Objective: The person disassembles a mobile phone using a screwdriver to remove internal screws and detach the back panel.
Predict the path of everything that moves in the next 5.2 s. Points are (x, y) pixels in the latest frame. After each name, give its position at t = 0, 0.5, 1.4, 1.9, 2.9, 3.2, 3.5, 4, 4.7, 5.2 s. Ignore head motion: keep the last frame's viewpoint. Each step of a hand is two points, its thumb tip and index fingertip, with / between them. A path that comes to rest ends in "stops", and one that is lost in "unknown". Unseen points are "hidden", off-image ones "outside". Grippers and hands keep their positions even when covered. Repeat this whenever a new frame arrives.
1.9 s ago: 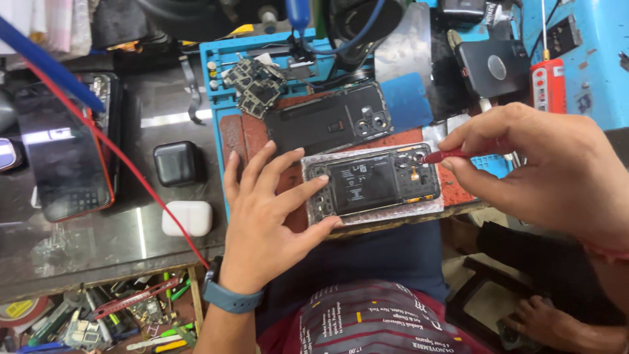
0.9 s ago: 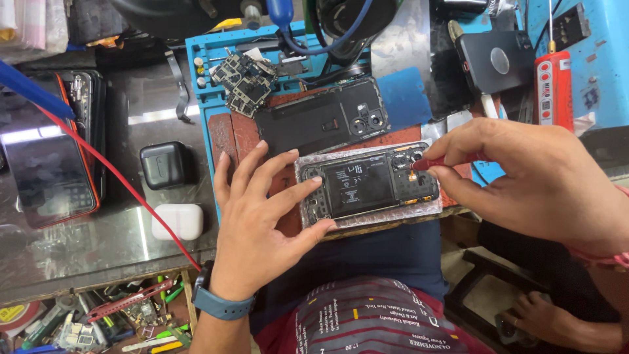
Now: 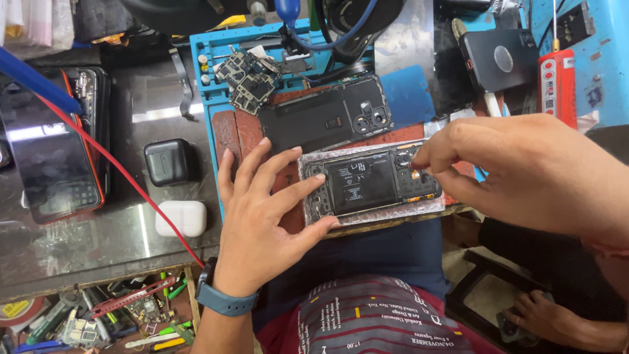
small red precision screwdriver: (432, 163) (477, 173) (483, 173) (501, 152) (358, 174) (375, 192) (374, 199) (364, 197) (325, 203) (318, 206)
left hand: (334, 224)/(320, 180) (334, 222)/(321, 180) (334, 220)/(323, 180) (334, 222)/(289, 144) (327, 237)/(274, 148) (326, 239)/(281, 149) stops
right hand: (440, 178)/(443, 166) (486, 185)/(495, 184) (489, 187)/(501, 181) (502, 163)/(525, 167) (350, 186)/(368, 168) (371, 206)/(387, 211) (372, 209)/(387, 199) (359, 211)/(375, 197) (361, 224)/(351, 213) (355, 228)/(347, 216)

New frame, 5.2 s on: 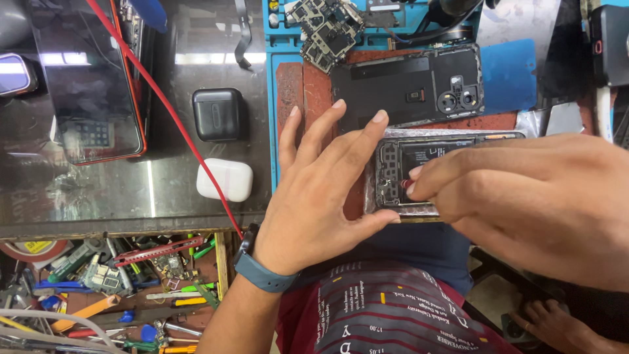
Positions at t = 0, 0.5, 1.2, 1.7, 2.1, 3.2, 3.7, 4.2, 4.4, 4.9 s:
opened black smartphone: (437, 157) (437, 157) (437, 157) (437, 157) (437, 157) (437, 157) (437, 157) (459, 156) (463, 158) (471, 166)
small red precision screwdriver: (409, 184) (403, 189) (424, 179) hidden hidden outside (566, 92) (575, 97) stops
left hand: (392, 221)/(381, 114) (392, 222)/(380, 114) (395, 220)/(383, 111) (393, 220)/(383, 116) (394, 217)/(383, 114) (393, 217)/(389, 180) (399, 219)/(397, 190) (450, 213)/(462, 153) (433, 215)/(457, 164) (420, 222)/(434, 188)
right hand: (452, 216)/(450, 201) (444, 220)/(434, 202) (420, 208)/(427, 179) (421, 222)/(419, 174) (415, 220)/(416, 186) outside (560, 109)/(611, 57) (573, 106)/(623, 75) (588, 136)/(618, 121) (572, 145)/(598, 128)

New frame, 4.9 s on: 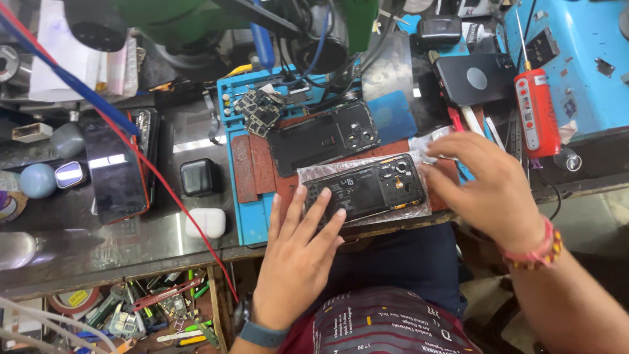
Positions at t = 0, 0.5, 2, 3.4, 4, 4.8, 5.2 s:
opened black smartphone: (364, 192) (359, 197) (371, 195) (390, 227) (382, 224) (301, 269) (319, 255)
black phone back panel: (323, 139) (323, 139) (323, 139) (323, 139) (323, 139) (315, 138) (398, 117)
small black SIM tray: (328, 143) hidden (496, 183) (457, 275) hidden hidden hidden
left hand: (340, 241)/(341, 212) (301, 221)/(298, 196) (369, 211)/(363, 183) (387, 224)/(391, 207) (383, 224)/(381, 205) (306, 291)/(301, 245) (323, 279)/(316, 223)
right hand: (431, 163)/(439, 149) (334, 151)/(329, 136) (514, 200)/(495, 180) (479, 304)/(460, 287) (446, 265)/(449, 240) (335, 152)/(318, 103) (445, 129)/(433, 117)

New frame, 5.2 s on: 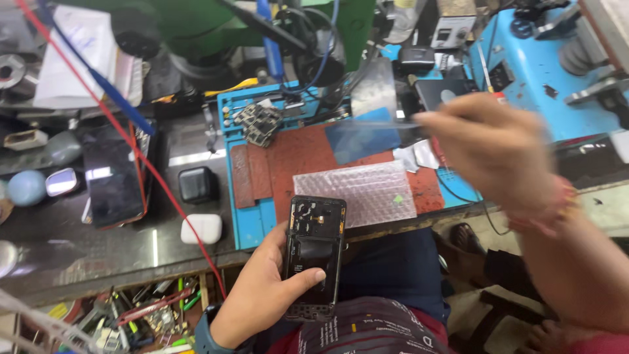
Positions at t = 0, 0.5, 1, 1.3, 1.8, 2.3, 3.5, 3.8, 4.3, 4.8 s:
opened black smartphone: (314, 258) (336, 212) (340, 193) (340, 191) (345, 193) (338, 205) (338, 205) (341, 208) (337, 205) (337, 205)
red electric glue remover tool: (503, 124) (503, 124) (503, 124) (503, 124) (503, 124) (498, 132) (392, 330) (365, 324) (362, 319) (366, 318)
left hand: (320, 276)/(313, 225) (331, 230)/(349, 172) (332, 204)/(349, 161) (332, 204)/(343, 160) (333, 226)/(338, 193) (310, 256)/(312, 231) (305, 254)/(296, 213) (313, 262)/(304, 219) (315, 256)/(316, 222) (316, 254)/(316, 221)
right hand: (429, 134)/(419, 123) (560, 110)/(564, 95) (553, 101)/(553, 94) (455, 126)/(464, 109) (438, 137)/(445, 125) (489, 153)/(515, 136) outside/(381, 319) (367, 333)/(359, 305) (362, 328)/(356, 312) (365, 323)/(359, 309)

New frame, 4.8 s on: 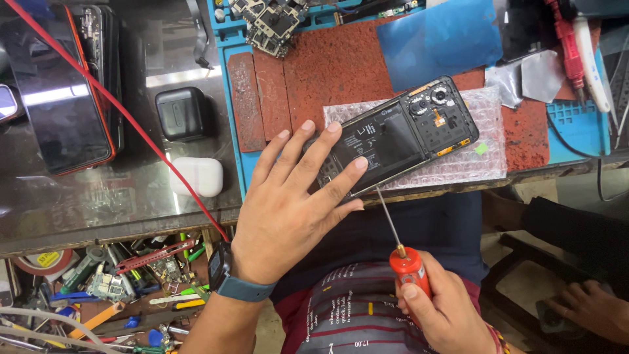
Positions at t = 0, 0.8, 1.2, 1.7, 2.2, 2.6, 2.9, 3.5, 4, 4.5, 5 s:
red electric glue remover tool: (412, 281) (416, 277) (420, 276) (431, 272) (434, 269) (433, 270) (435, 271) (435, 270) (441, 269) (478, 266) (494, 255)
right hand: (405, 283)/(395, 264) (406, 284)/(396, 263) (409, 281)/(398, 265) (421, 275)/(407, 258) (420, 270)/(412, 255) (421, 273)/(412, 257) (423, 273)/(410, 257) (424, 272)/(412, 256) (431, 273)/(419, 254) (480, 259)/(454, 231) (476, 241)/(453, 211)

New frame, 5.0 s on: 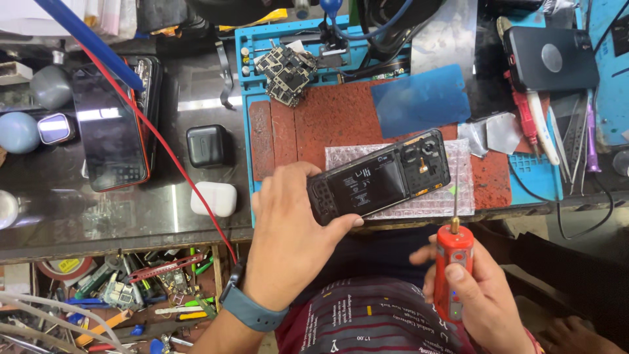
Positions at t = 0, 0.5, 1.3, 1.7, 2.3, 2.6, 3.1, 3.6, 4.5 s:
opened black smartphone: (379, 178) (385, 189) (392, 192) (393, 191) (392, 189) (391, 188) (386, 185) (382, 184) (378, 183)
red electric glue remover tool: (453, 271) (414, 298) (420, 299) (426, 298) (417, 298) (419, 295) (478, 257) (478, 246) (441, 253)
left hand: (356, 220)/(316, 171) (354, 219)/(341, 187) (356, 224)/(346, 196) (357, 222)/(346, 194) (356, 223)/(345, 195) (357, 222)/(346, 193) (348, 214)/(341, 183) (343, 212)/(336, 182) (345, 214)/(313, 151)
right hand: (454, 266)/(436, 239) (407, 310)/(392, 271) (414, 312)/(402, 275) (419, 310)/(409, 276) (409, 308)/(400, 274) (411, 306)/(404, 274) (456, 277)/(471, 228) (459, 268)/(478, 209) (430, 276)/(438, 221)

